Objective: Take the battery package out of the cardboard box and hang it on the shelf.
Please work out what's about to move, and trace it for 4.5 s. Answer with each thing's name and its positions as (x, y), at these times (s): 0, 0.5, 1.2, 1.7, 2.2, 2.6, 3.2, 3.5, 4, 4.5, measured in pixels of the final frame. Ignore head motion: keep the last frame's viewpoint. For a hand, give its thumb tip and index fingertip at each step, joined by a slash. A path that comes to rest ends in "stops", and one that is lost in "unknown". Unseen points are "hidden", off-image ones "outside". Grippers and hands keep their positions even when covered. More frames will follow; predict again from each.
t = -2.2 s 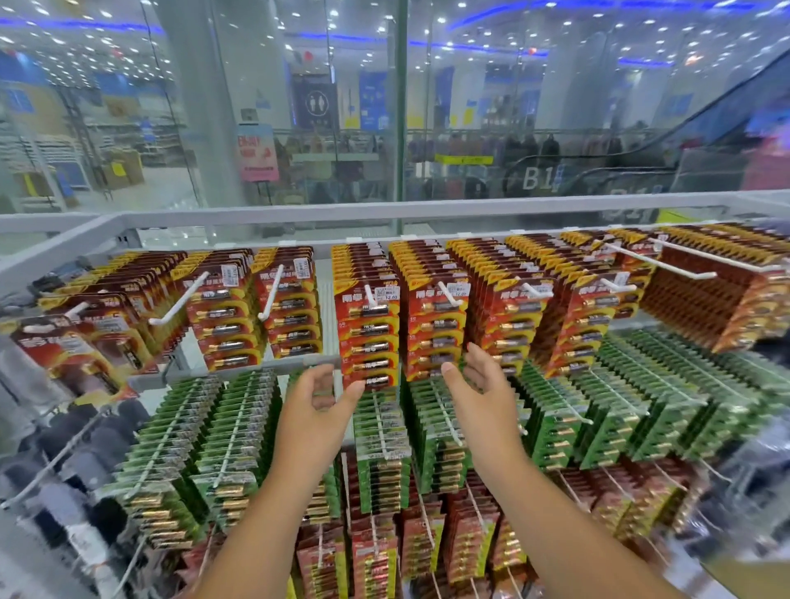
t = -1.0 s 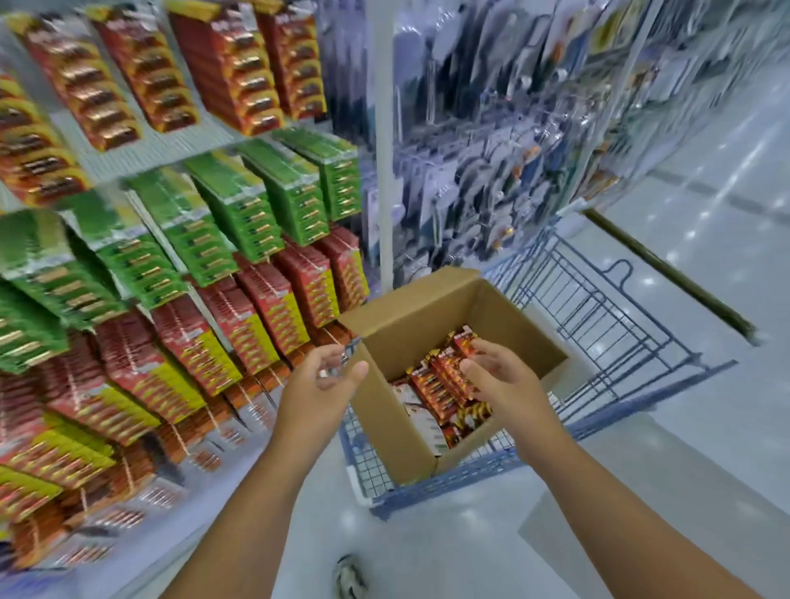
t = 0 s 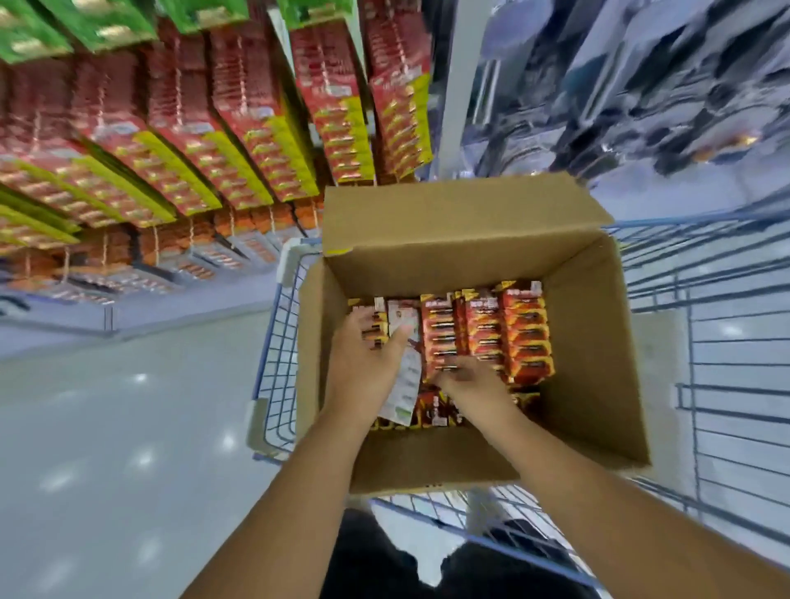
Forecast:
red and yellow battery pack: (368, 324) (369, 334) (384, 344) (381, 344) (341, 344) (159, 340) outside hidden hidden hidden
red and yellow battery pack: (402, 385) (401, 373) (448, 357) (439, 344) (438, 339) (339, 326) outside hidden hidden hidden
left hand: (404, 322)/(375, 304) (378, 339)/(365, 336) (390, 356)/(350, 343) (388, 355)/(379, 355) (343, 361)/(328, 328) (87, 357)/(87, 320) unknown
right hand: (431, 369)/(441, 362) (381, 378)/(401, 378) (439, 349)/(433, 353) (436, 334)/(434, 332) (425, 339)/(423, 324) (298, 346)/(297, 311) unknown

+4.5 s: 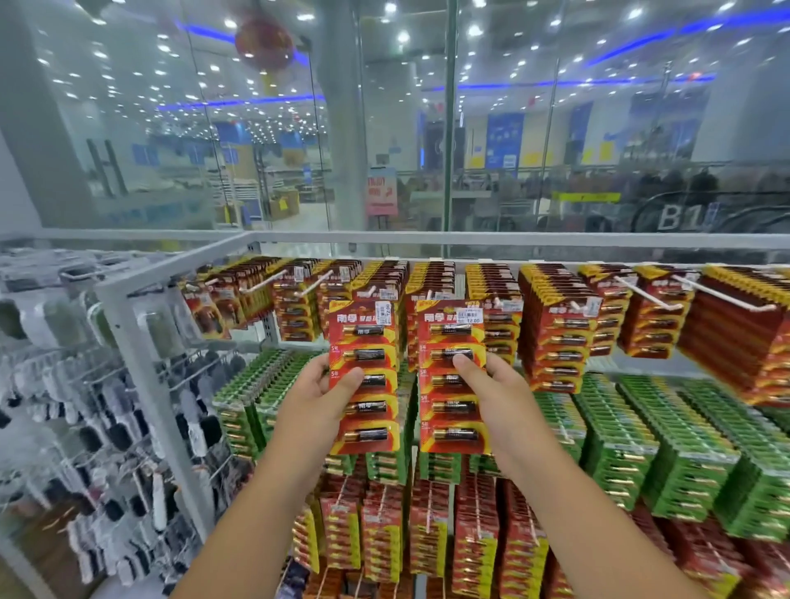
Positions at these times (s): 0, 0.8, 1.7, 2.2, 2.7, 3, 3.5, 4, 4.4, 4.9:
red and yellow battery pack: (363, 377) (376, 354) (387, 337) (399, 332) stops
red and yellow battery pack: (453, 377) (437, 369) (445, 349) (456, 338) stops
left hand: (359, 364)/(357, 351) (365, 338)/(364, 328) (373, 330)/(359, 320) (369, 367)/(358, 351) (438, 427)/(429, 402) (629, 591)/(595, 541) outside outside outside outside
right hand: (457, 348)/(451, 345) (426, 334)/(425, 332) (432, 326)/(448, 327) (424, 351)/(454, 344) (519, 454)/(544, 442) outside outside outside outside outside

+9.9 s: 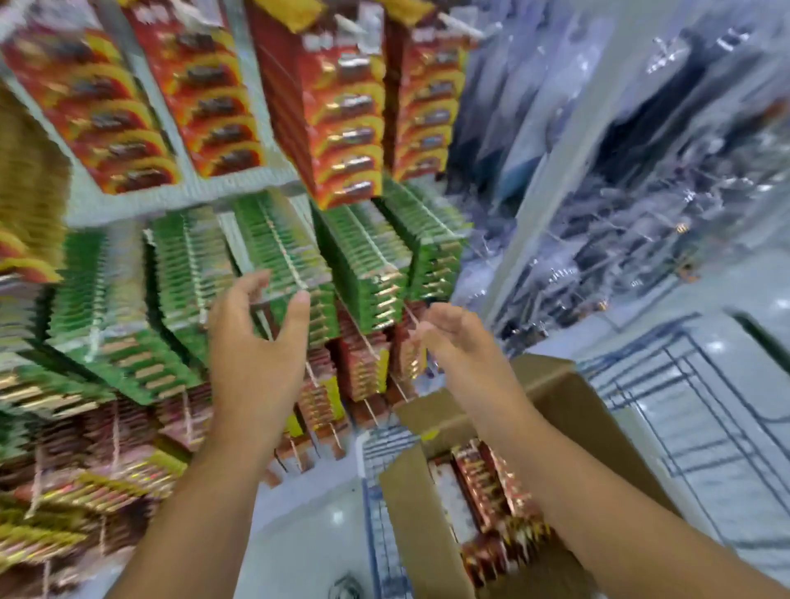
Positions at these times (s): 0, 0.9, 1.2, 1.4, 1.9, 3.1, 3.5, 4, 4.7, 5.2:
red and yellow battery pack: hidden (535, 464) (515, 465) (507, 467) (500, 476) (290, 340) (112, 226) (104, 217) (113, 139) (117, 121)
red and yellow battery pack: hidden (554, 445) (541, 447) (535, 447) (532, 454) (399, 300) (260, 188) (253, 178) (218, 119) (218, 105)
left hand: (297, 289)/(272, 273) (530, 452)/(507, 453) (523, 462)/(493, 461) (521, 466)/(491, 464) (500, 468)/(485, 461) (257, 304)/(260, 296) (14, 163)/(44, 158) outside/(7, 142) (52, 95)/(65, 94) (64, 94)/(66, 108)
right hand: (420, 322)/(425, 307) (558, 451)/(565, 450) (544, 459)/(560, 456) (535, 464)/(559, 455) (531, 462)/(540, 459) (409, 262)/(388, 261) (257, 129)/(278, 128) (241, 107)/(225, 120) (207, 81)/(201, 90) (204, 69)/(225, 72)

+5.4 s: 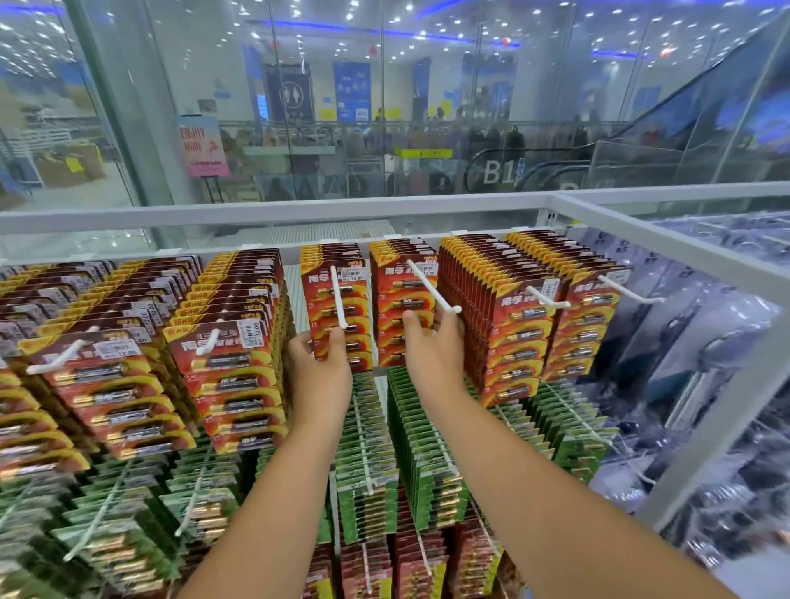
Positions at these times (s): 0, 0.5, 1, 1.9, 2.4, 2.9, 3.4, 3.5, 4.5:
red and yellow battery pack: (338, 316) (331, 295) stops
red and yellow battery pack: (406, 309) (402, 293) stops
red and yellow battery pack: hidden hidden outside outside outside outside outside outside (349, 430)
red and yellow battery pack: hidden hidden outside outside outside outside outside outside (478, 432)
left hand: (334, 325)/(318, 330) (420, 427)/(404, 411) outside/(624, 578) outside outside outside outside outside (328, 421)/(344, 412)
right hand: (411, 308)/(430, 303) (487, 450)/(496, 431) outside outside outside outside outside outside (481, 390)/(455, 389)

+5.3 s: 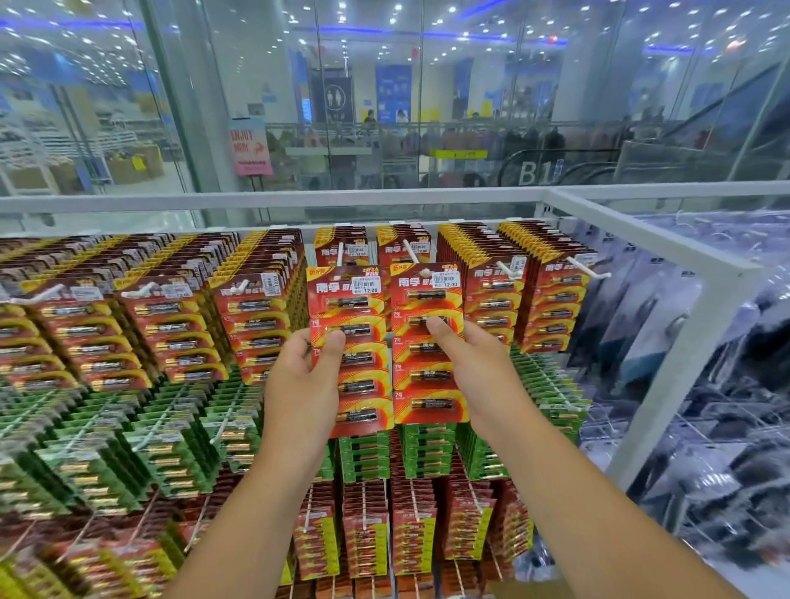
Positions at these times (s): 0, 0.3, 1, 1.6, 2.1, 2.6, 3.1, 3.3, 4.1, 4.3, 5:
red and yellow battery pack: (351, 351) (344, 355) (353, 313) (359, 288) stops
red and yellow battery pack: (428, 343) (424, 335) (408, 298) (404, 290) stops
left hand: (334, 324)/(341, 324) (326, 333)/(336, 329) (335, 285)/(337, 289) (343, 316)/(324, 307) (390, 392)/(374, 375) (573, 518)/(549, 492) outside outside outside outside (559, 590)/(558, 577)
right hand: (432, 308)/(419, 313) (430, 306)/(423, 309) (406, 283)/(403, 287) (407, 302)/(421, 295) (441, 395)/(461, 379) (670, 563)/(679, 550) outside outside outside outside outside/(664, 587)

